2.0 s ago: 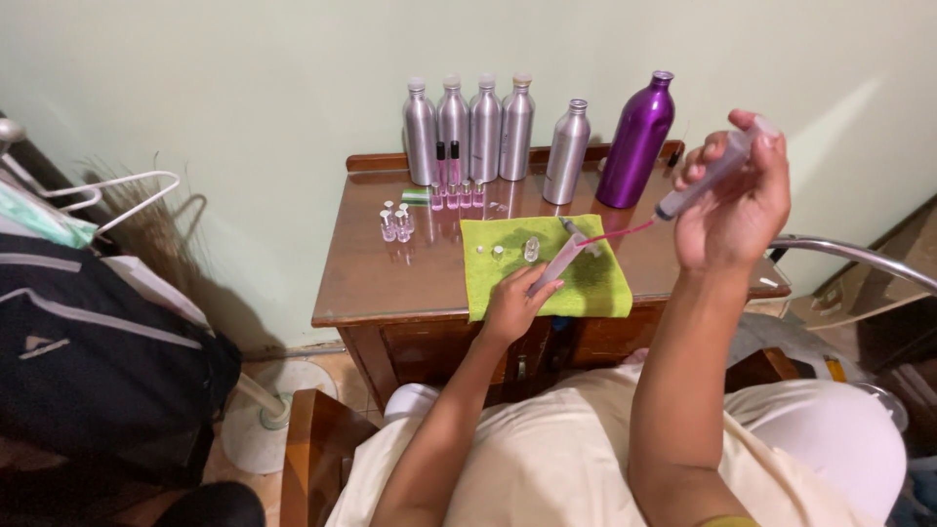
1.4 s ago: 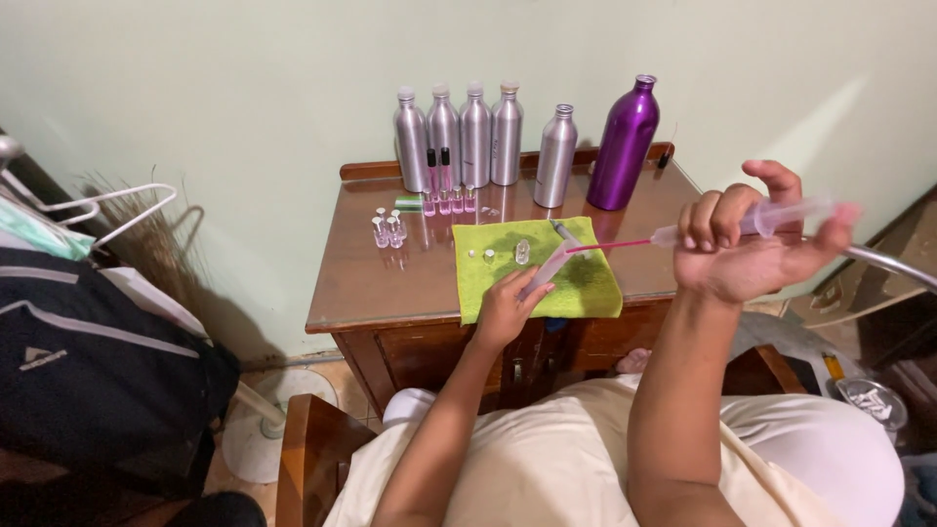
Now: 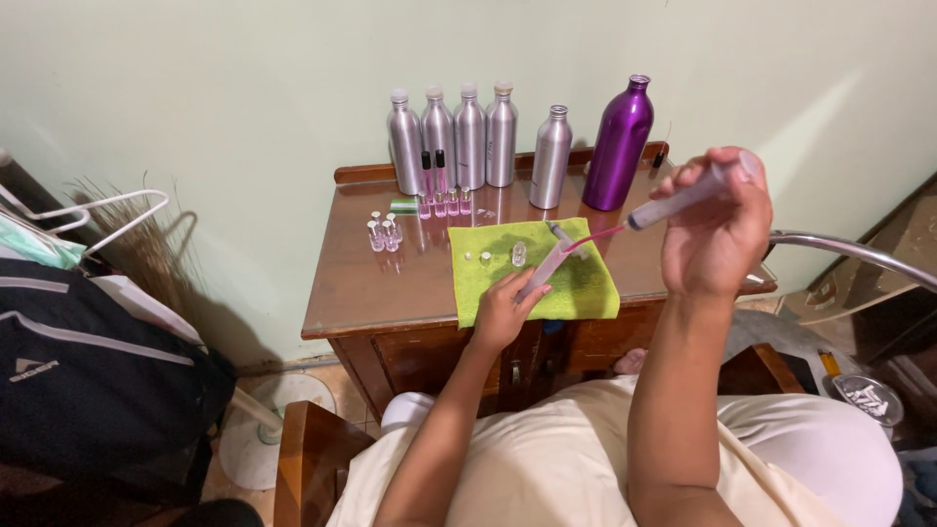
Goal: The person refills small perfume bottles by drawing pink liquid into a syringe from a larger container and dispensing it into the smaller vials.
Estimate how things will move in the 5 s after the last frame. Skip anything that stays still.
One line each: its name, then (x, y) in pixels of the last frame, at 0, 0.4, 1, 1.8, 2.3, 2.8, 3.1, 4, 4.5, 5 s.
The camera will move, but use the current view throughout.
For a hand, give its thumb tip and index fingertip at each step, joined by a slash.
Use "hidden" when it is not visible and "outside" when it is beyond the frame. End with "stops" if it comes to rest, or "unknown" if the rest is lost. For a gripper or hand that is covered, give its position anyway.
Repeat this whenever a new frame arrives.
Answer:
large syringe with pink tube: (685, 196) (701, 219) (682, 195) (723, 227) (693, 204) (717, 235) (690, 200) (723, 232) (709, 187) (710, 209)
right hand: (732, 175)/(714, 167) (780, 181)/(736, 126) (741, 174)/(717, 155) (813, 198)/(757, 190) (739, 175)/(710, 157) (815, 219)/(750, 207) (747, 186)/(720, 172) (823, 226)/(755, 209) (776, 175)/(754, 162) (796, 180)/(764, 138)

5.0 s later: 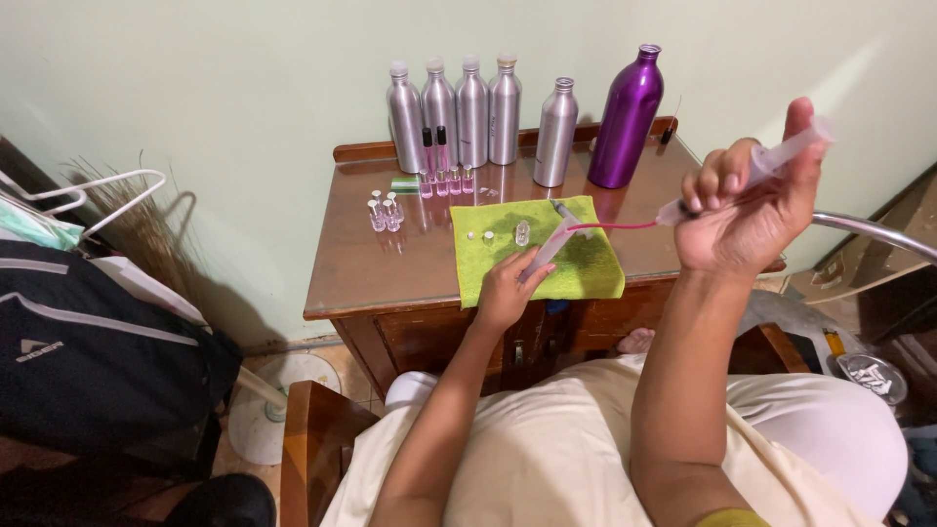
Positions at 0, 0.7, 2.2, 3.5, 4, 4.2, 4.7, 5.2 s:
large syringe with pink tube: (726, 184) (720, 193) (693, 172) (711, 170) (721, 192) (722, 198) (718, 178) (744, 163)
right hand: (821, 151)/(788, 107) (806, 160)/(745, 160) (745, 139)/(734, 128) (776, 156)/(753, 134) (816, 160)/(773, 109) (875, 206)/(763, 121) (773, 161)/(759, 140) (809, 134)/(801, 123)

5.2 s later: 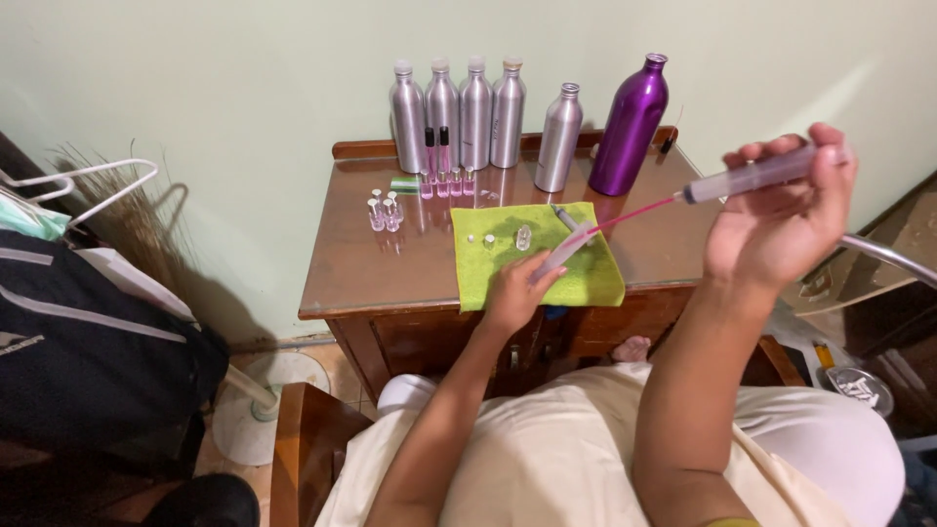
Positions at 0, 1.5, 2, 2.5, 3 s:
large syringe with pink tube: (757, 174) outside outside outside (589, 1)
right hand: (824, 148)/(816, 136) outside outside outside outside

